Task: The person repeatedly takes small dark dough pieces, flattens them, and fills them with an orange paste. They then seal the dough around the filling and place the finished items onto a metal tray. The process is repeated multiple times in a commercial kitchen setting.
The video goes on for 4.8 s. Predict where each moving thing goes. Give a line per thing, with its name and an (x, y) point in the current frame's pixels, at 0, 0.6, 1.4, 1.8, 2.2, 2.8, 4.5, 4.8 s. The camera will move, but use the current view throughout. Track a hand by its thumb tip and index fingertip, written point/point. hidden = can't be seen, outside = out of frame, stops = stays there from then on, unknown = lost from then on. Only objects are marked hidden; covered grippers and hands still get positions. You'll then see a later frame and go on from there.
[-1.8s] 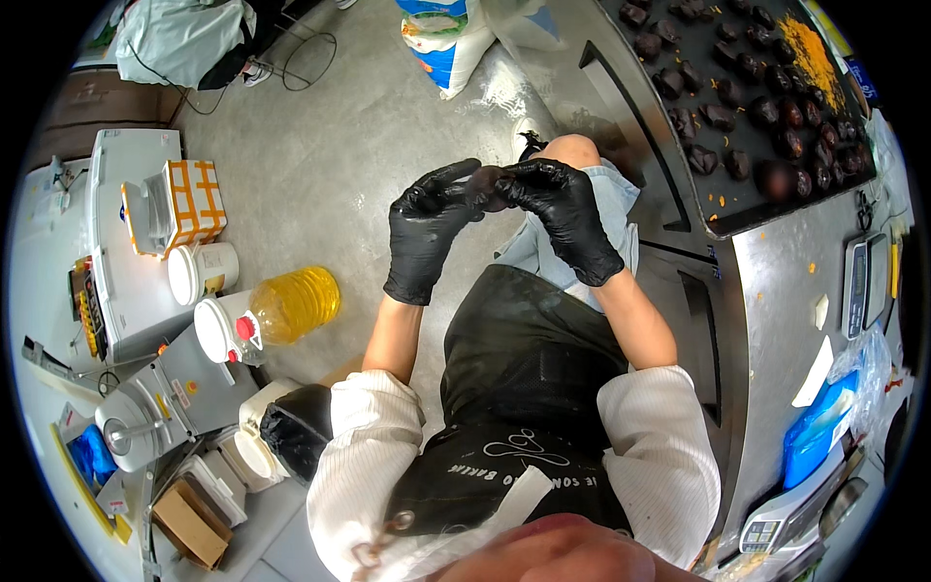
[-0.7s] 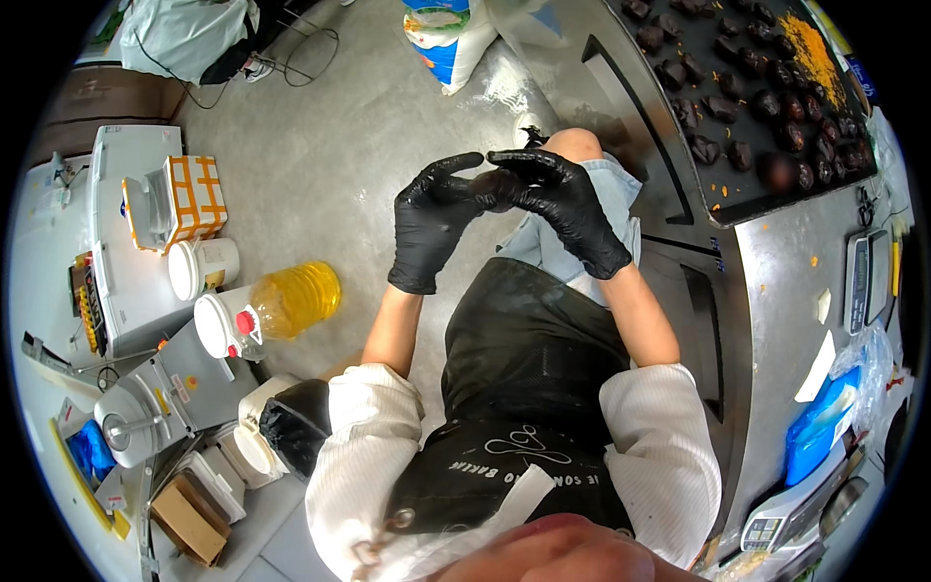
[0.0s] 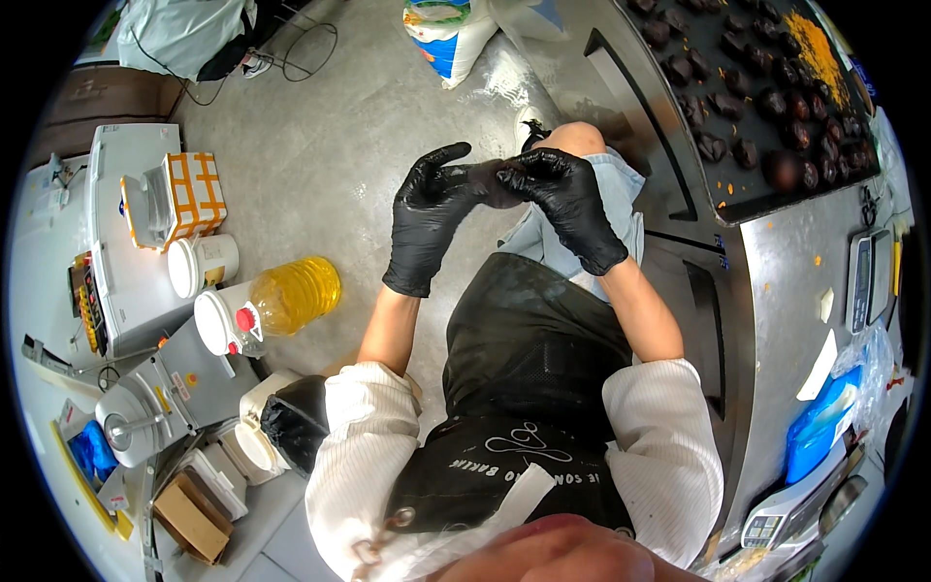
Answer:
dark dough piece: (498, 183) (499, 159) (448, 213) (474, 212) (452, 236) hidden hidden (437, 207)
white plastic dough scraper: (818, 367) (818, 367) (818, 367) (818, 367) (818, 367) hidden (839, 314) (833, 288)
left hand: (485, 187)/(470, 153) (423, 157)/(455, 137) (374, 169)/(467, 132) (430, 172)/(498, 153) (442, 200)/(467, 175) unknown
right hand: (508, 181)/(502, 170) (508, 175)/(510, 157) (483, 211)/(477, 165) (486, 213)/(498, 192) (725, 236)/(747, 178) (814, 264)/(813, 254) (834, 323)/(841, 308) (828, 307)/(836, 297)

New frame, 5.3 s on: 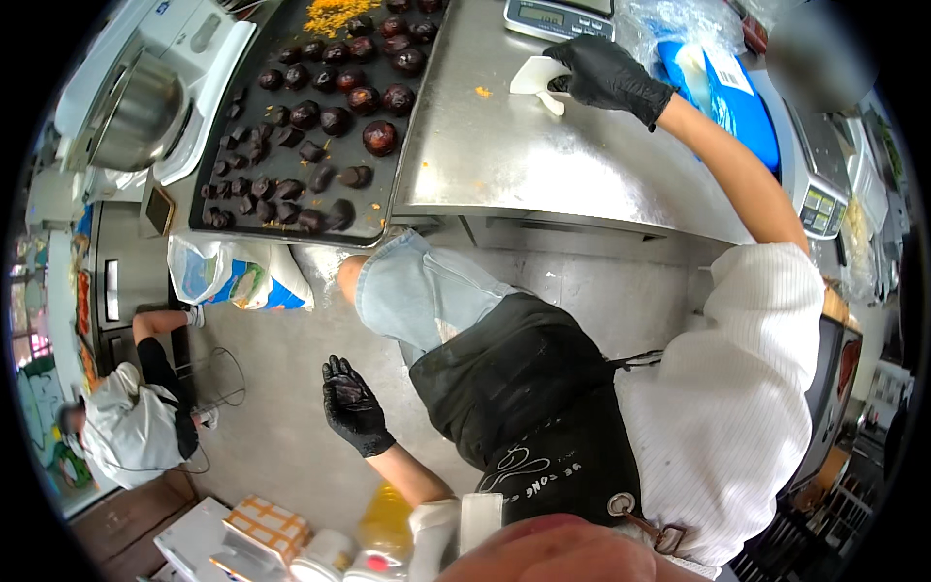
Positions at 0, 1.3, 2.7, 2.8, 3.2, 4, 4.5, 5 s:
dark dough piece: (348, 394) (397, 352) (419, 332) (421, 331) (422, 336) (418, 327) (425, 286) (421, 285)
white plastic dough scraper: (540, 76) (620, 137) (537, 105) (545, 101) (586, 81) (627, 103) (649, 117) (649, 117)
white filling block: (551, 103) (530, 124) (537, 92) stops
small white filling piece: hidden hidden hidden hidden (528, 116) (482, 197) (439, 276) hidden
left hand: (329, 389)/(327, 362) (375, 351)/(384, 319) (395, 325)/(413, 293) (396, 325)/(415, 293) (395, 327)/(414, 294) (386, 321)/(411, 287) (428, 284)/(422, 253) (418, 281)/(418, 241)
right hand: (547, 85)/(532, 63) (545, 112)/(531, 103) (542, 105)/(535, 79) (544, 100)/(539, 77) (577, 70)/(587, 53) (529, 110)/(514, 96) (453, 278)/(428, 258) (445, 268)/(402, 267)

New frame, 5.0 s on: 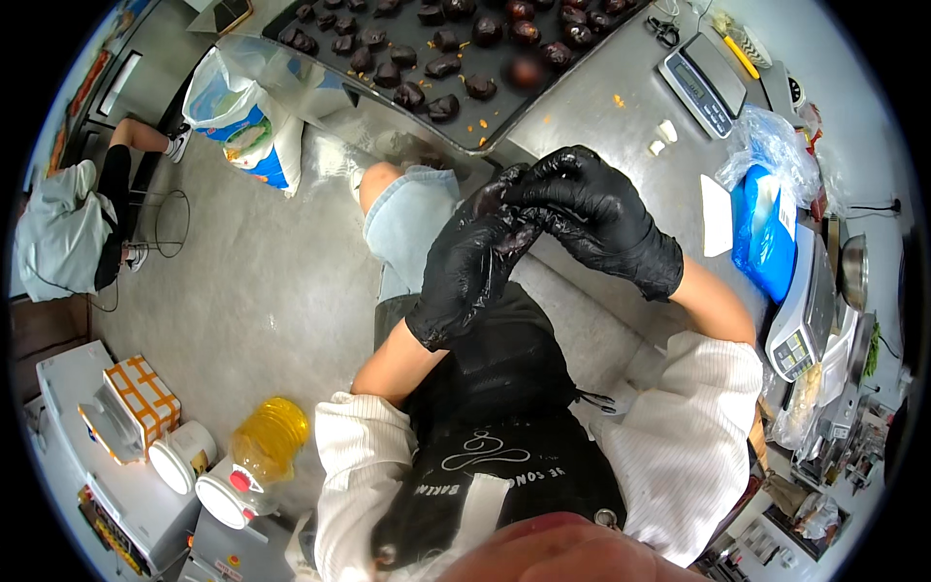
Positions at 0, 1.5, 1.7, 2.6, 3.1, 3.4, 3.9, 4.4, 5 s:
dark dough piece: (505, 218) (360, 116) (381, 78) (507, 26) (500, 44) (483, 27) (405, 40) (457, 137) (522, 220)
pinch of orange shredded filling: hidden hidden outside (502, 30) (496, 42) (481, 23) (405, 39) (456, 140) (521, 222)
left hand: (501, 214)/(518, 179) (358, 103)/(375, 94) (378, 68)/(394, 58) (529, 31)/(518, 6) (531, 43)/(518, 15) (512, 36)/(503, 4) (362, 36)/(391, 14) (415, 109)/(472, 87) (500, 186)/(541, 175)
right hand: (538, 217)/(514, 190) outside outside (526, 34)/(511, 10) (519, 37)/(490, 5) (508, 12)/outside outside (710, 54)/(707, 35) (744, 205)/(744, 187)

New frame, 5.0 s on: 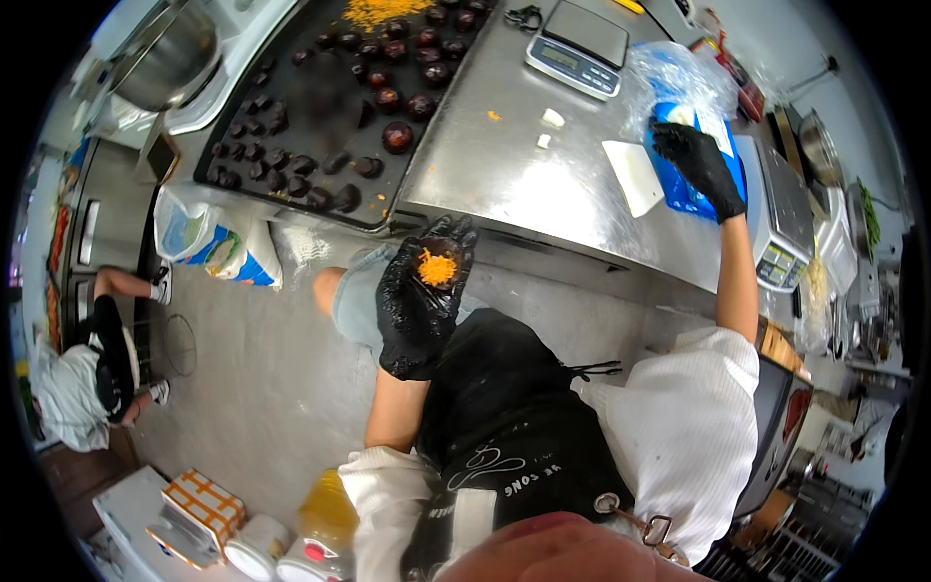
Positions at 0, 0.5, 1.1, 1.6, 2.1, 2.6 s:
dark dough piece: (436, 266) (409, 283) (363, 289) (342, 287) (330, 335) (295, 359)
pinch of orange shredded filling: (436, 268) (409, 283) (364, 291) (343, 290) (330, 335) (295, 359)
left hand: (406, 248)/(441, 220) (383, 271)/(407, 240) (334, 284)/(345, 261) (347, 291)/(338, 259) (311, 334)/(312, 304) (283, 363)/(277, 331)
right hand: (661, 149)/(654, 131) (594, 150)/(584, 130) (522, 157)/(498, 134) (512, 156)/(486, 136) (531, 177)/(510, 160) (505, 276)/(483, 256)

